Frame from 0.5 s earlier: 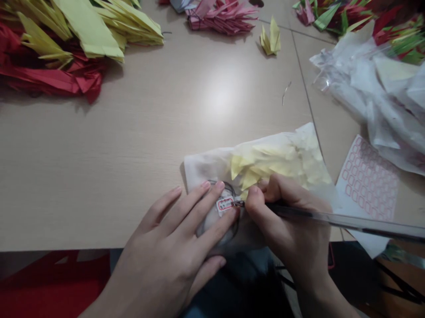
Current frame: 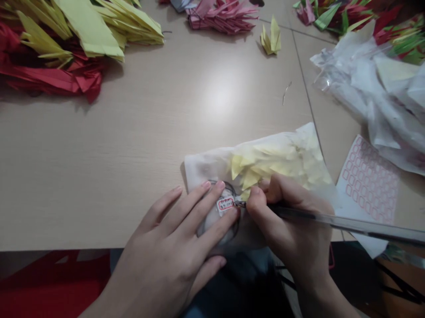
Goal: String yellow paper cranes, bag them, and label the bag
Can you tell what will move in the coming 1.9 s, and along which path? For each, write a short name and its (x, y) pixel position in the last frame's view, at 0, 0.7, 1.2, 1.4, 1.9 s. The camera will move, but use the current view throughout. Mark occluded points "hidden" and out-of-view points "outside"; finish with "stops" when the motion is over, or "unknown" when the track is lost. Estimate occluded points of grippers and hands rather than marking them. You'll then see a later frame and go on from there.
translucent bag of yellow paper cranes: (259, 184) (259, 184) (256, 188) (256, 209) (234, 279)
clear pen with black grip: (325, 220) (324, 221) (366, 239) (382, 247) (341, 271)

